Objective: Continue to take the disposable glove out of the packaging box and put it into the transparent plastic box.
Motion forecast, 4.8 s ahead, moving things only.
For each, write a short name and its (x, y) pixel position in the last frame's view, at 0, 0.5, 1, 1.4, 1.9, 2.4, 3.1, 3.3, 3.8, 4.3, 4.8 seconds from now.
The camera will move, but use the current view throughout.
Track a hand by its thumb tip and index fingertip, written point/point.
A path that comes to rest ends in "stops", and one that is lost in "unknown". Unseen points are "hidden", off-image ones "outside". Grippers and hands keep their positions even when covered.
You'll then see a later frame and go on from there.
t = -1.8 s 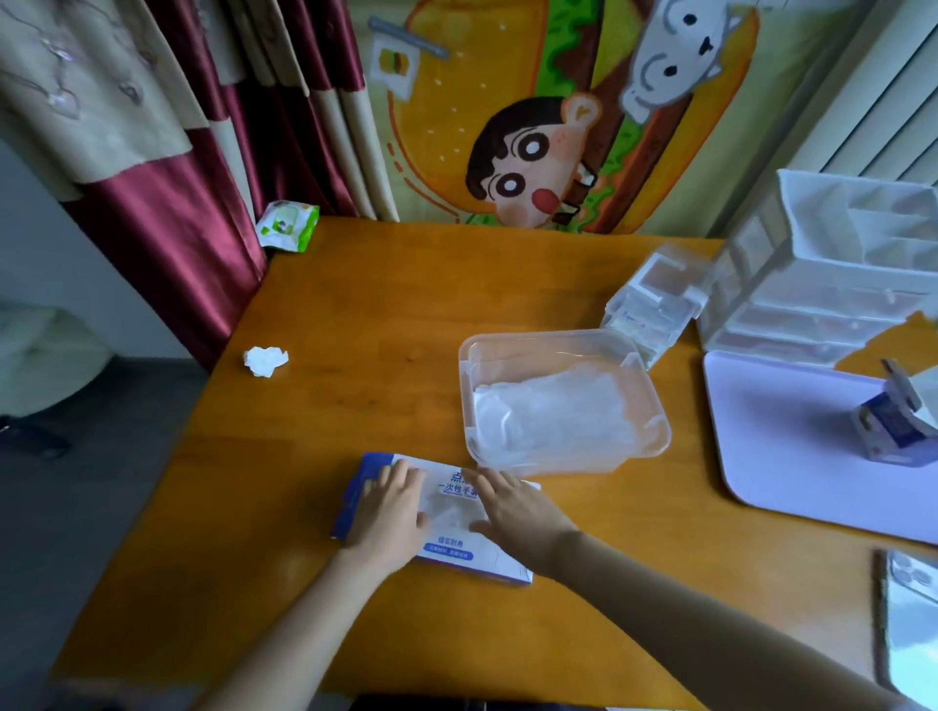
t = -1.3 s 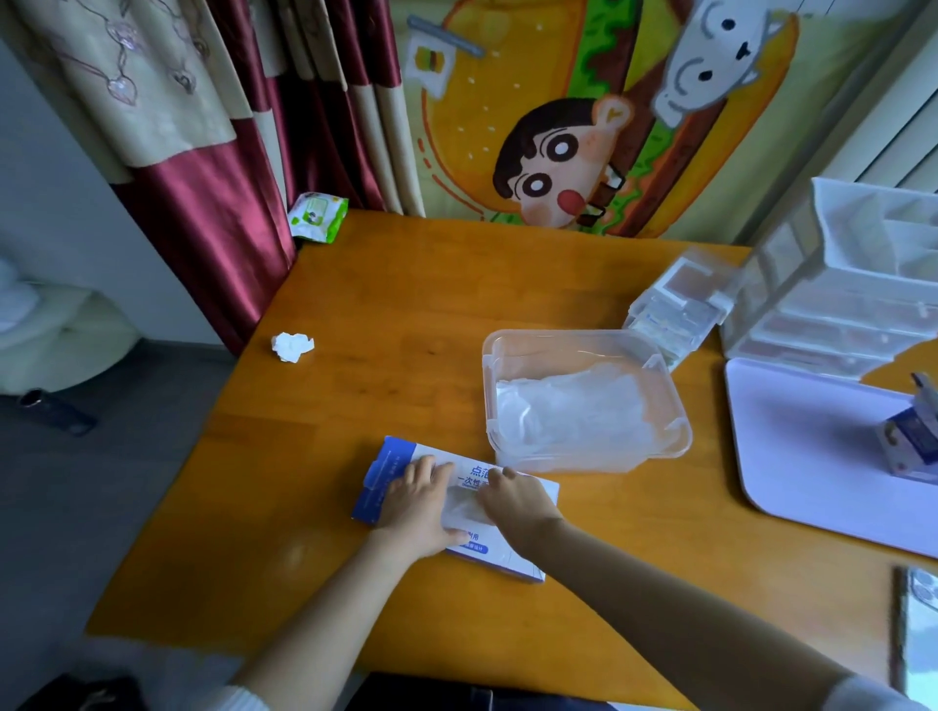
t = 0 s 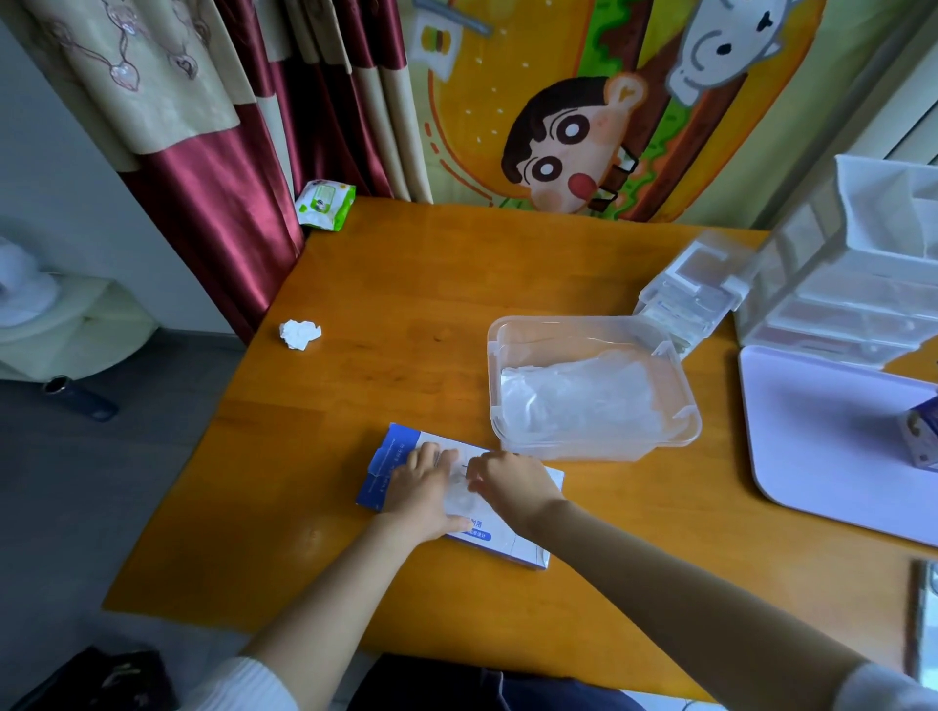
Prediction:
clear disposable glove: (462, 488) (507, 458) (538, 402) (536, 406) (563, 413) (594, 374) (584, 358) (581, 383) (570, 406) (568, 404) (580, 391)
left hand: (475, 510)/(460, 444) (476, 509)/(460, 443) (446, 454)/(459, 422) (538, 372)/(537, 381) (508, 373)/(495, 362) (570, 314)/(567, 313) (525, 368)/(538, 381) (518, 381)/(525, 386) (536, 437)/(552, 385) (523, 407)/(535, 384) (458, 409)/(472, 391)
right hand: (473, 474)/(465, 460) (539, 422)/(531, 435) (584, 337)/(572, 353) (575, 345)/(566, 347) (609, 346)/(599, 368) (617, 337)/(635, 334) (585, 393)/(556, 377) (560, 436)/(546, 407) (572, 427)/(574, 371) (592, 397)/(597, 371) (519, 444)/(508, 433)

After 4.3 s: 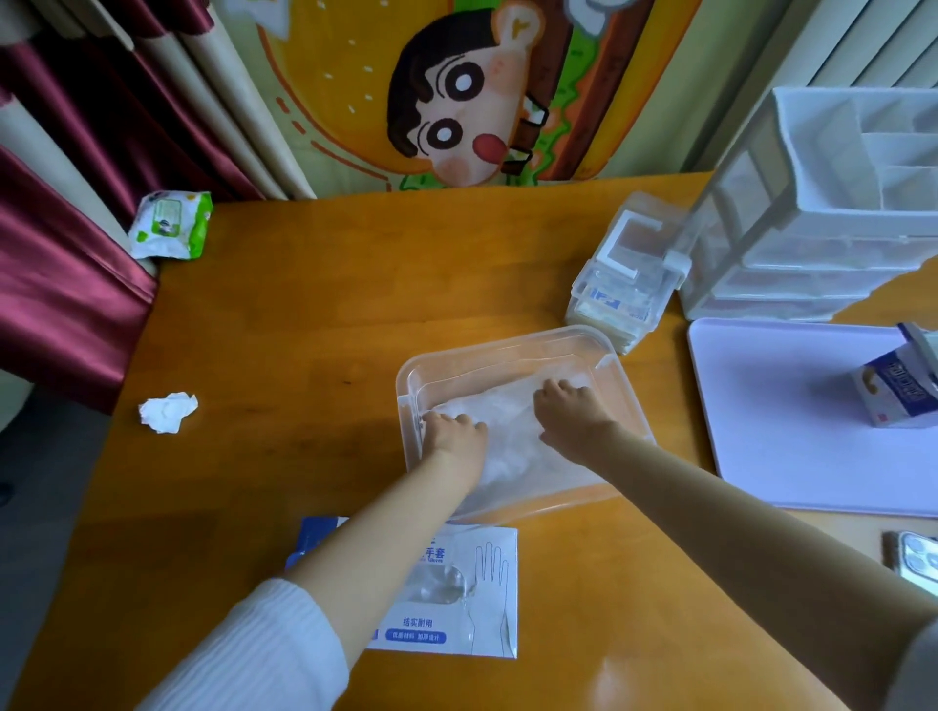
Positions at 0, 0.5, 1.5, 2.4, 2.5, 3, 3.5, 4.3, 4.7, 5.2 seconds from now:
clear disposable glove: (511, 438) (516, 458) stops
clear disposable glove: hidden hidden (411, 583) (426, 575) (428, 574) (416, 569) (416, 556) (423, 583) (456, 528) (466, 560)
left hand: (460, 454)/(470, 418) (374, 498)/(385, 475) (423, 608)/(391, 523) (423, 608)/(393, 524) (421, 596)/(397, 527) (404, 543)/(405, 548) (399, 540)/(400, 539) (418, 638)/(419, 571) (414, 636)/(422, 574) (480, 544)/(466, 465)
right hand: (537, 424)/(538, 389) (451, 548)/(433, 543) (466, 604)/(459, 591) (473, 542)/(469, 564) (475, 544)/(481, 572) (412, 592)/(424, 556) (423, 555)/(443, 568) (451, 544)/(457, 573) (523, 430)/(516, 463) (459, 514)/(438, 519)

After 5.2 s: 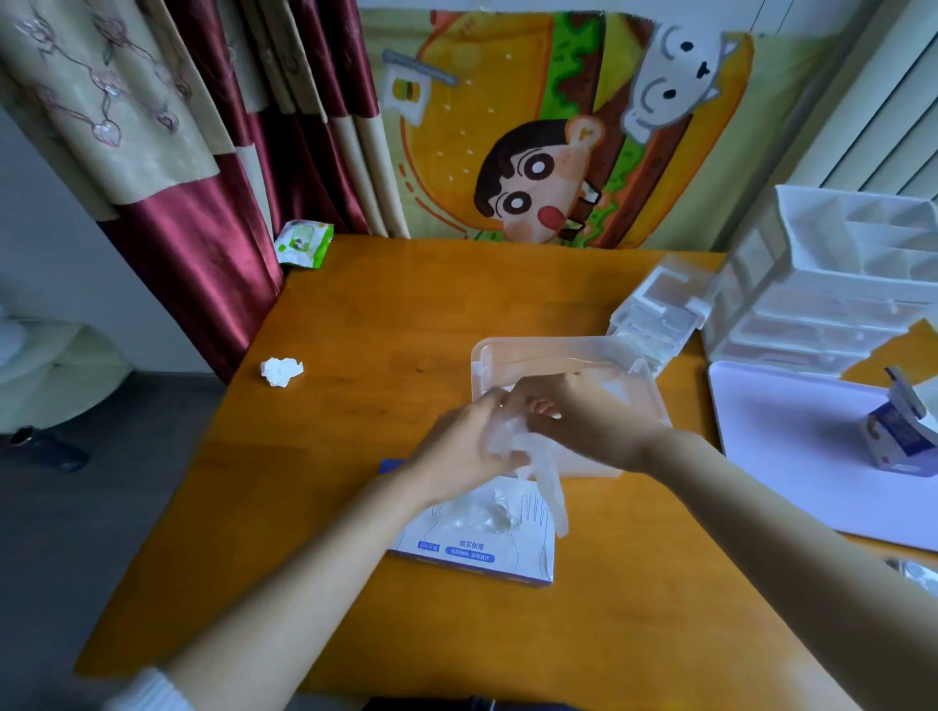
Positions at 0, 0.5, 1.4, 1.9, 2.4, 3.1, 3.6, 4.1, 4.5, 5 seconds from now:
clear disposable glove: (520, 457) (526, 464) (573, 392) (586, 323) (555, 402) (551, 431) (553, 420) (565, 415) stops
left hand: (531, 451)/(525, 398) (504, 420)/(513, 436) (543, 317)/(542, 330) (533, 359)/(551, 357) (502, 421)/(503, 414) (506, 452)/(521, 403) (512, 410)/(524, 390) (442, 424)/(454, 412) (468, 525)/(461, 474) (473, 539)/(463, 474)
right hand: (522, 415)/(507, 418) (540, 417)/(538, 420) (616, 338)/(614, 349) (617, 386)/(610, 379) (552, 443)/(548, 439) (565, 450)/(558, 383) (573, 409)/(566, 376) (514, 504)/(485, 482) (477, 504)/(486, 462) (508, 489)/(503, 491)

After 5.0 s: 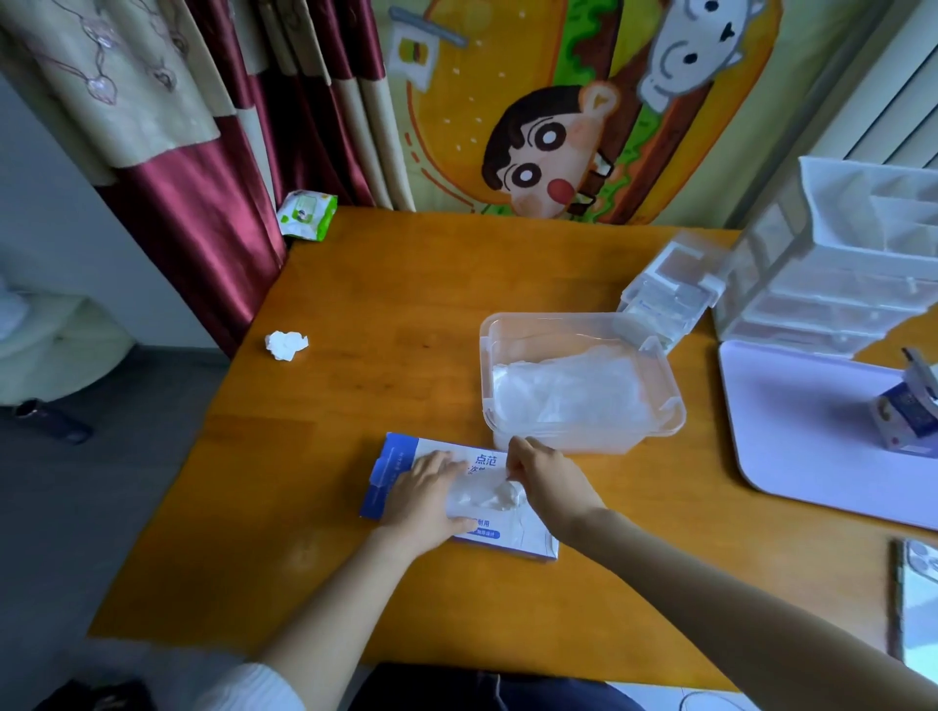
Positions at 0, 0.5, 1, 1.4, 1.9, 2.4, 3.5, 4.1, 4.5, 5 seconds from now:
clear disposable glove: (488, 488) (524, 419) (547, 413) (579, 391) (586, 391) (605, 257) (561, 383) (560, 405) (564, 397) (579, 385)
left hand: (480, 513)/(471, 449) (480, 509)/(471, 449) (518, 407)/(486, 340) (545, 342)/(545, 347) (560, 329)/(559, 328) (559, 208)/(565, 210) (547, 402)/(543, 393) (519, 433)/(539, 379) (540, 420)/(536, 392) (459, 382)/(469, 371)
right hand: (516, 464)/(512, 466) (597, 378)/(585, 382) (591, 356)/(586, 362) (590, 364)/(600, 362) (601, 356)/(601, 369) (655, 226)/(655, 223) (565, 398)/(565, 375) (582, 423)/(576, 358) (576, 399)/(585, 360) (521, 429)/(519, 427)

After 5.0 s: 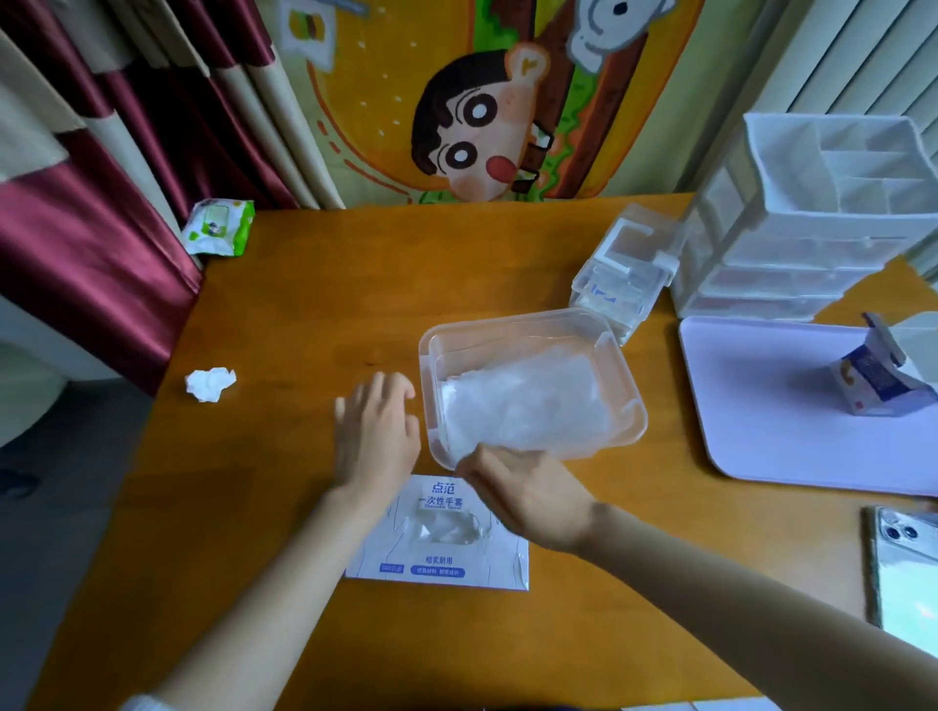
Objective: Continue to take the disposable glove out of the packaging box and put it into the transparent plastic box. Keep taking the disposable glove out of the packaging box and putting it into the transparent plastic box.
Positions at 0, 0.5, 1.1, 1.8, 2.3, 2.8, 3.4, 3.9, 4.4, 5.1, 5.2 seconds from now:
clear disposable glove: hidden hidden (441, 530) (458, 520) (462, 544) (505, 452) (529, 499) (492, 459) (524, 462) (525, 372) (524, 377)
left hand: (398, 415)/(408, 402) (443, 567)/(431, 483) (444, 570)/(431, 483) (444, 572)/(425, 484) (447, 572)/(432, 486) (444, 573)/(429, 485) (503, 484)/(501, 423) (457, 386)/(465, 430) (496, 396)/(495, 377) (457, 330)/(462, 346) (463, 334)/(459, 346)
right hand: (465, 473)/(463, 470) (488, 525)/(454, 497) (491, 554)/(484, 528) (470, 485)/(468, 480) (487, 512)/(470, 490) (571, 395)/(534, 398) (535, 445)/(513, 472) (536, 413)/(532, 414) (528, 393)/(530, 406) (583, 325)/(575, 339) (583, 329)/(581, 340)

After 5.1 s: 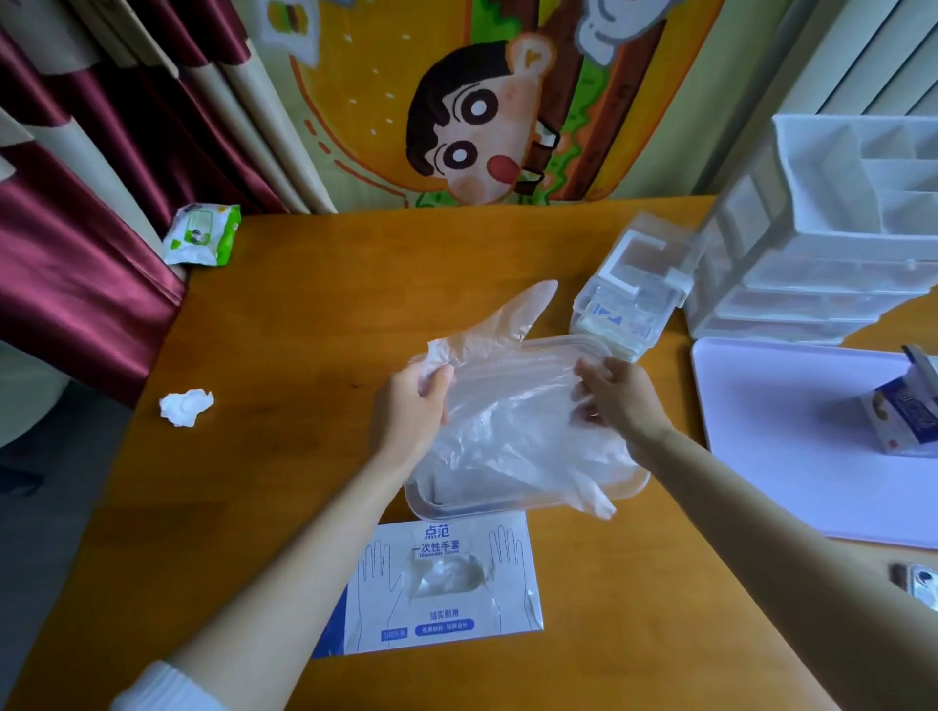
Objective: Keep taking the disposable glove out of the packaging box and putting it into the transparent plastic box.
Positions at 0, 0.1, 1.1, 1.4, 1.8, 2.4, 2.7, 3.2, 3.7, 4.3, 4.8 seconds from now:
clear disposable glove: (516, 410) (515, 415) (515, 435) (514, 445) stops
clear disposable glove: hidden hidden hidden hidden hidden hidden hidden (419, 572) (426, 570) (434, 572) (445, 547)
left hand: (442, 363)/(449, 378) (449, 366)/(445, 377) (470, 455)/(485, 420) (458, 457)/(469, 409) (463, 465)/(473, 405) (418, 460)/(437, 430) (394, 555)/(400, 528) (434, 619)/(418, 522) stops
right hand: (581, 359)/(573, 374) (582, 363)/(580, 373) (513, 436)/(494, 427) (545, 457)/(529, 388) (555, 456)/(524, 391) (500, 501)/(473, 497) (482, 583)/(443, 558) (446, 581)/(435, 576) (455, 614)/(442, 562) (476, 511)/(456, 518) (472, 501)/(479, 521)

